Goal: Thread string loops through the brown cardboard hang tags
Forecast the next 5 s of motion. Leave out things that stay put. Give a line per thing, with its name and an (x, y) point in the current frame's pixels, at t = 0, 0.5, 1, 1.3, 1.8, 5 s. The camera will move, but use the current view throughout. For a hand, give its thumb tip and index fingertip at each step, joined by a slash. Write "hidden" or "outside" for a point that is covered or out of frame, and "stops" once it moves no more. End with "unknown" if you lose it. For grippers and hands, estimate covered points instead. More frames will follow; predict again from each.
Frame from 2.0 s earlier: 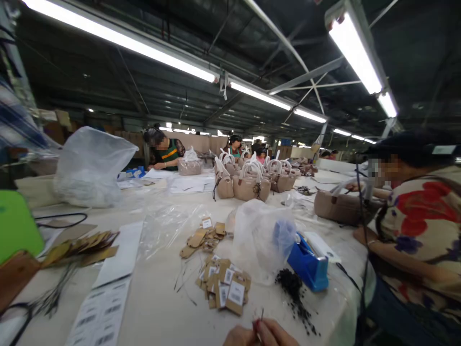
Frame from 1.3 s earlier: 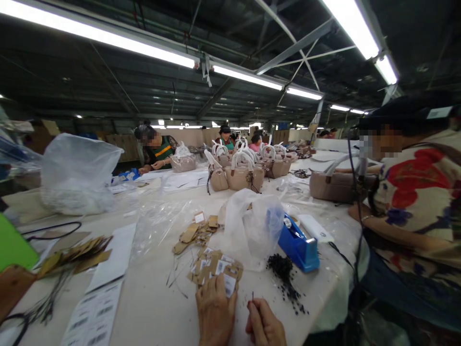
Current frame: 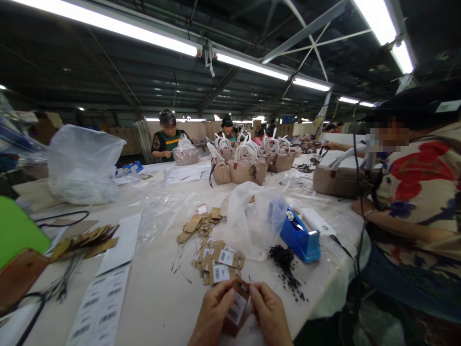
brown cardboard hang tag: (236, 307) (230, 294) (226, 307) (226, 308) (228, 306) hidden
thin black string loop: (250, 280) (245, 274) (237, 276) (233, 279) (236, 282) hidden
left hand: (237, 291)/(240, 282) (232, 292)/(233, 276) (218, 275)/(238, 286) (221, 273)/(236, 291) (224, 278)/(234, 304) (232, 293)/(235, 287)
right hand: (250, 284)/(251, 300) (242, 281)/(239, 292) (241, 283)/(236, 285) (232, 284)/(230, 294) (234, 284)/(234, 297) (302, 285)/(305, 280)

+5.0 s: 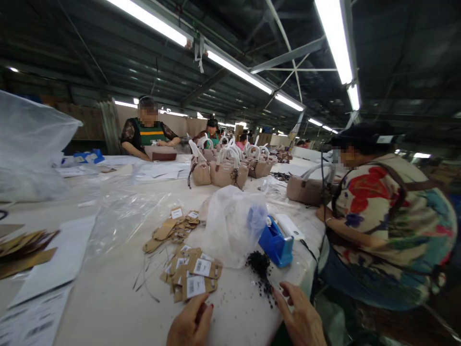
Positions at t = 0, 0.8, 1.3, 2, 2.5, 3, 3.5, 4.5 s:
brown cardboard hang tag: (199, 285) (199, 285) (199, 285) (199, 285) (202, 290) (209, 307) (217, 297) (179, 320)
thin black string loop: hidden hidden hidden (234, 286) (231, 294) (227, 290) (227, 291) (200, 295)

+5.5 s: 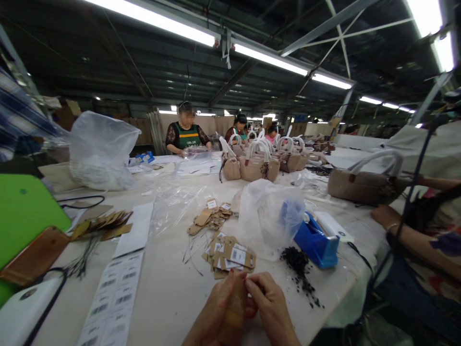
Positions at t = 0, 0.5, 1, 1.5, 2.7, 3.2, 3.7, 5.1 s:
brown cardboard hang tag: (235, 308) (234, 303) (234, 302) (248, 289) (231, 232) (211, 214) hidden hidden
thin black string loop: (245, 277) (248, 277) (248, 277) (253, 278) (236, 200) (217, 211) hidden hidden
left hand: (237, 270)/(249, 276) (230, 265)/(248, 285) (235, 267)/(252, 289) (257, 294)/(252, 276) unknown
right hand: (247, 279)/(244, 286) (251, 282)/(244, 281) (249, 281)/(244, 287) (257, 276)/(250, 283) (239, 188)/(237, 194) (217, 212)/(215, 217) (246, 257)/(242, 248) (304, 303)/(309, 294)

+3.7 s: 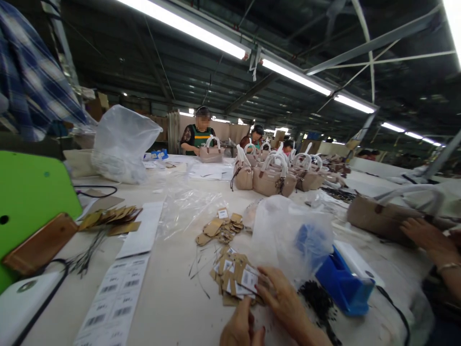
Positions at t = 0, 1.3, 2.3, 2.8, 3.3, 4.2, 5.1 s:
brown cardboard hang tag: hidden (265, 326) (268, 337) outside outside (250, 340) (254, 342)
left hand: (254, 331)/(252, 298) (270, 345)/(265, 313) outside outside outside (255, 303)/(273, 324) (266, 315)/outside
right hand: (259, 283)/(255, 271) outside unknown

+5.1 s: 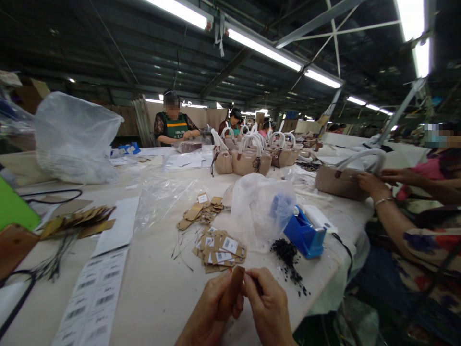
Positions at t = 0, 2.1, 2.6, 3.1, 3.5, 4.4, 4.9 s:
brown cardboard hang tag: (230, 293) (235, 266) (209, 185) (207, 195) stops
brown cardboard hang tag: hidden hidden hidden (227, 257) (227, 257) (226, 259) (230, 271)
thin black string loop: (245, 272) (240, 203) (212, 184) hidden hidden hidden hidden
left hand: (236, 270)/(242, 294) (238, 275)/(225, 260) unknown
right hand: (246, 276)/(241, 282) (239, 196)/(239, 201) (214, 182)/(214, 186) (219, 229)/(211, 226) (239, 253)/(234, 246) (238, 268)/(232, 267) (255, 284)/(252, 277)

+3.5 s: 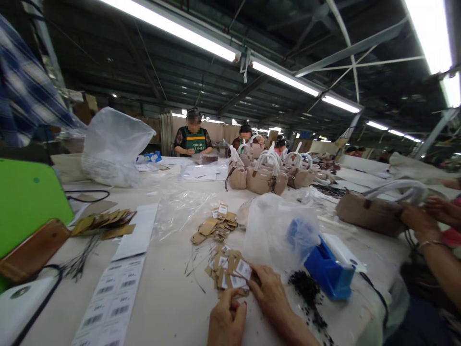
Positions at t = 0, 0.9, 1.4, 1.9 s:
brown cardboard hang tag: (239, 283) (240, 285) (245, 301) (262, 314)
left hand: (241, 302)/(243, 294) (247, 294)/(240, 285) (249, 312)/(250, 286) (259, 340)/(251, 283)
right hand: (253, 280)/(247, 270) (256, 299)/(249, 296) (276, 323)/(270, 312) (281, 328)/(282, 320)

